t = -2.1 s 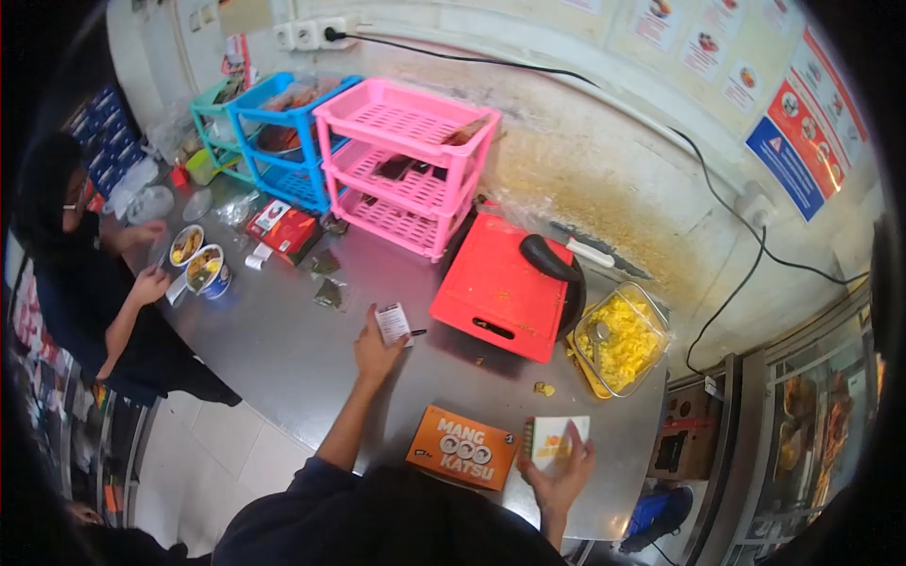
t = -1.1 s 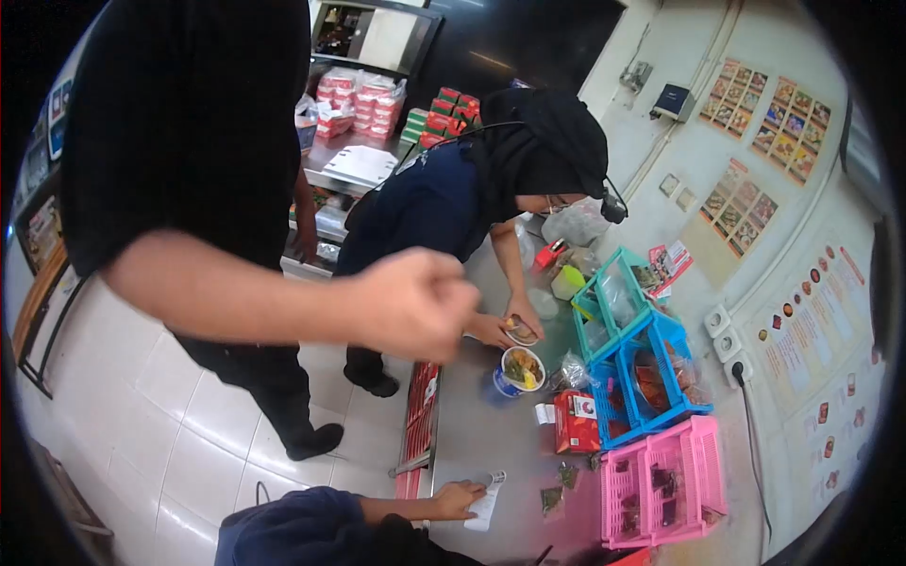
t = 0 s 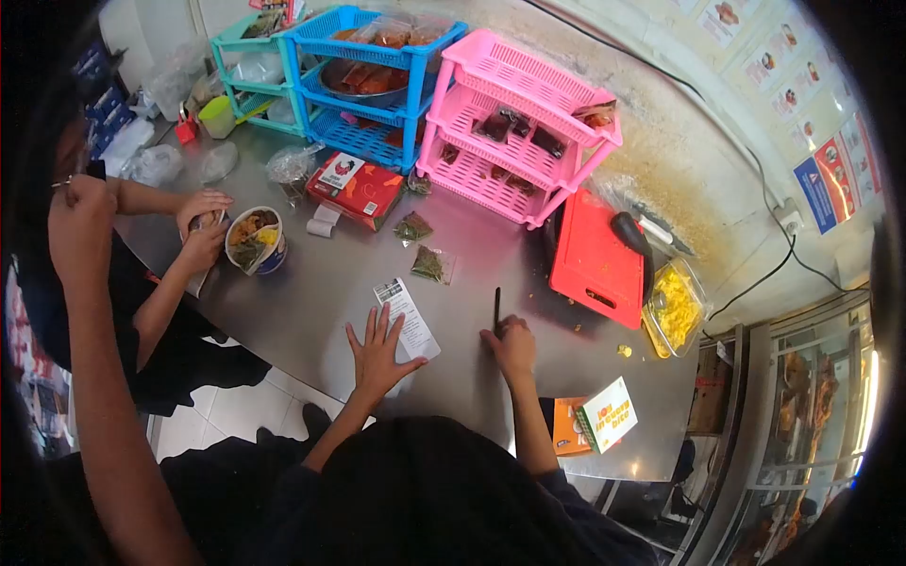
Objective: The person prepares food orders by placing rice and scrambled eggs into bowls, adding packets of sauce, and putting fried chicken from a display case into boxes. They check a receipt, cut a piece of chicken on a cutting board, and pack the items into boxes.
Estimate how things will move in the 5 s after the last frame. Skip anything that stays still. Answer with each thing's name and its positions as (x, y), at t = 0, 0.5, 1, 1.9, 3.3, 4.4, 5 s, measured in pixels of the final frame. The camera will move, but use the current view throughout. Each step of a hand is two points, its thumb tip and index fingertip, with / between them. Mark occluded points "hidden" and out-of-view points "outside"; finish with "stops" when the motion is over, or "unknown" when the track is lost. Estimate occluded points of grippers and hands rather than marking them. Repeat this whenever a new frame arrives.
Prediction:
white paper receipt: (408, 320) (408, 320) (408, 320) (408, 320) (435, 326) (498, 348) (459, 241)
orange takeaway box: (571, 426) (571, 426) (571, 426) (571, 426) (571, 426) (514, 296) (467, 214)
small white box with yellow lettering: (609, 415) (609, 415) (609, 415) (609, 415) (620, 399) (555, 333) (501, 225)
black pen: (497, 311) (465, 341) (456, 348) (457, 343) (487, 330) stops
left hand: (426, 360)/(400, 314) (426, 359)/(398, 312) (424, 359)/(401, 313) (425, 360)/(402, 312) (441, 347)/(440, 327) (510, 306)/(478, 273) (407, 202)/(408, 174)
right hand: (492, 326)/(508, 314) (441, 330)/(441, 334) (432, 334)/(432, 352) (442, 324)/(439, 342) (596, 420)/(630, 376) (554, 329)/(567, 298) (503, 218)/(519, 226)

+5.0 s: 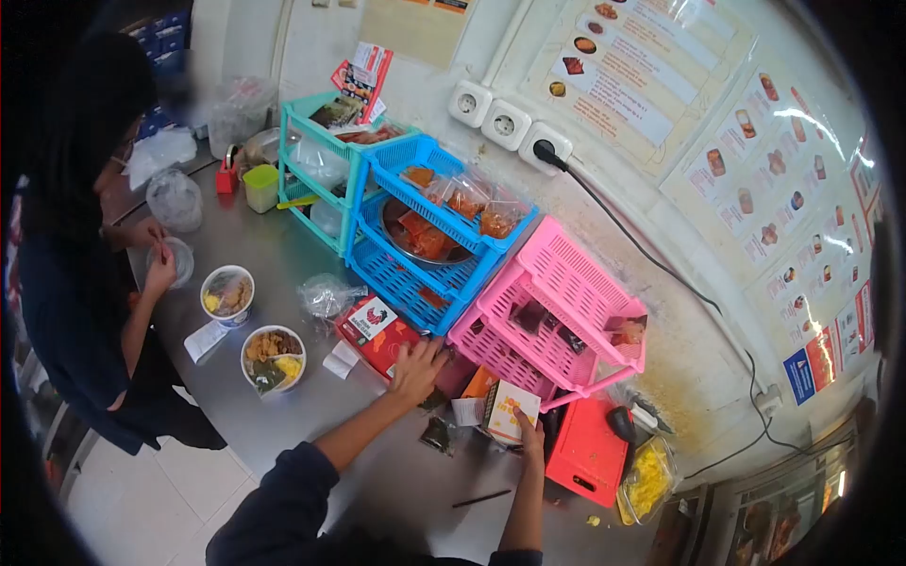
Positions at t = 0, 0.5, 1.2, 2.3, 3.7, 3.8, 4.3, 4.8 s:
red takeaway box: (379, 334) (365, 307) (356, 307) stops
clear seaweed packet: (439, 434) (439, 434) (447, 439) (522, 458) (534, 464) hidden hidden hidden
clear seaweed packet: (432, 402) (432, 402) (428, 393) (514, 458) (539, 454) hidden hidden hidden
clear seaweed packet: (432, 348) (421, 345) hidden (506, 459) (546, 443) hidden hidden hidden
clear plastic glove: (610, 379) (610, 379) (610, 379) (610, 379) (613, 379) (611, 378) (558, 498) (590, 506)
left hand: (433, 373)/(441, 347) (392, 342)/(399, 309) (408, 318)/(400, 305) (491, 478)/(502, 457) (480, 511)/(490, 494) (468, 533)/(470, 518) outside outside
right hand: (517, 405)/(525, 408) (426, 354)/(434, 335) (413, 401)/(417, 391) (505, 475)/(528, 458) (629, 393)/(635, 393) (630, 383)/(632, 386) (575, 524)/(573, 519) (590, 540)/(589, 526)

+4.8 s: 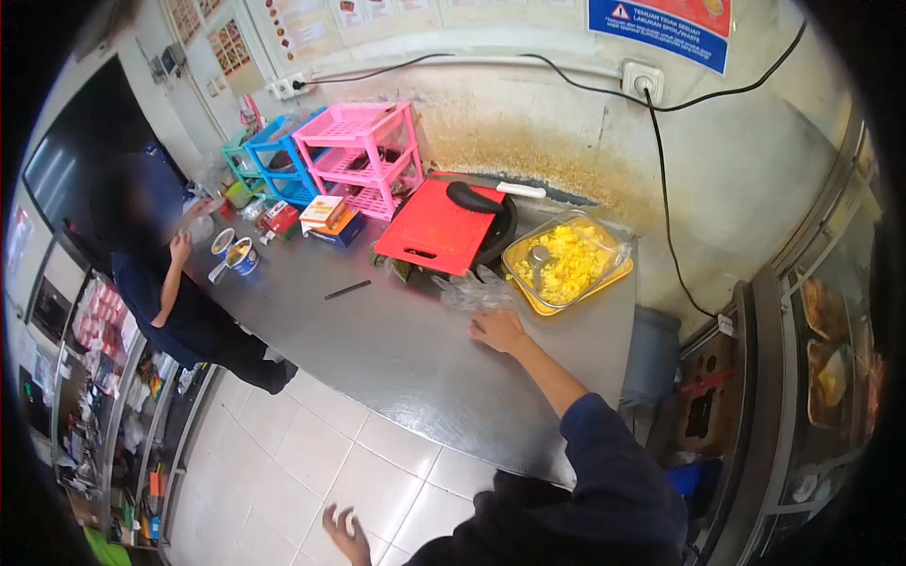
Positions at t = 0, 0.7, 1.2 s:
left hand: (355, 517)/(352, 508) (394, 498)/(388, 490) (514, 331)/(510, 322)
right hand: (467, 328)/(473, 315) (473, 319)/(482, 294) (481, 323)/(486, 302)

